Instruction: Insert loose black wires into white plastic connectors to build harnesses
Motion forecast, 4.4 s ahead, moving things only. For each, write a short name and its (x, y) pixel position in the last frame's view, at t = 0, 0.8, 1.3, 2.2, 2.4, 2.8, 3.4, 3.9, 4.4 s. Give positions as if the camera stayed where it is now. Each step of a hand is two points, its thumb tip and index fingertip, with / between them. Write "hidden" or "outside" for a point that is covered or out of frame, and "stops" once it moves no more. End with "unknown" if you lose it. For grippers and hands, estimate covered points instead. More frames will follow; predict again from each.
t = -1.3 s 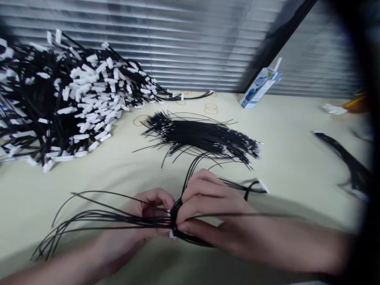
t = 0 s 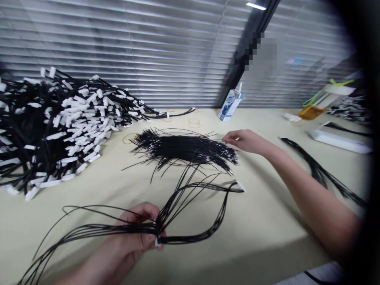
black wire harness with white connectors: (159, 230) (158, 228) (159, 230) (156, 235) (156, 235) (159, 236) (153, 236) (82, 180) (150, 153)
single thin black wire: hidden hidden (263, 102) (193, 203) (192, 205) (200, 216) (201, 195) hidden hidden
left hand: (158, 239)/(157, 218) (159, 237)/(158, 216) (158, 240)/(157, 216) (161, 234)/(157, 223) (163, 233)/(158, 223) (162, 232)/(157, 225) (159, 230)/(155, 222) (76, 193)/(76, 154) (151, 163)/(146, 157)
right hand: (226, 143)/(225, 145) (225, 135)/(220, 137) (245, 115)/(234, 126) (166, 237)/(161, 235) (167, 234)/(162, 232) (168, 237)/(168, 239) (180, 208)/(175, 215) (242, 214)/(238, 239) unknown

